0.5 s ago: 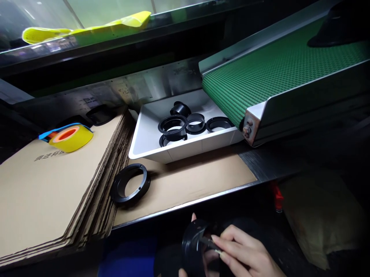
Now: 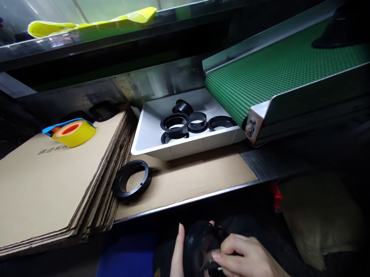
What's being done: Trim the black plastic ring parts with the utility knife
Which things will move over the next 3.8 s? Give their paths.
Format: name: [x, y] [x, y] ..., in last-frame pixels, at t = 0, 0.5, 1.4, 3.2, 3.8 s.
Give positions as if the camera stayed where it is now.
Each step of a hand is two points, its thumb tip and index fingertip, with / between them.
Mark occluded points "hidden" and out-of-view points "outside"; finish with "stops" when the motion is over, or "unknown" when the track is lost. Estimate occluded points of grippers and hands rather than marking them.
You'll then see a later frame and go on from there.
black plastic ring: [203, 250] [205, 248] [205, 247] [209, 244] [210, 252]
utility knife: [216, 243] [216, 243] [218, 248] hidden [236, 236]
left hand: [185, 222]/[214, 227] [187, 228]/[208, 221] [190, 228]/[210, 224] [210, 255]/[192, 209] [197, 235]/[198, 214]

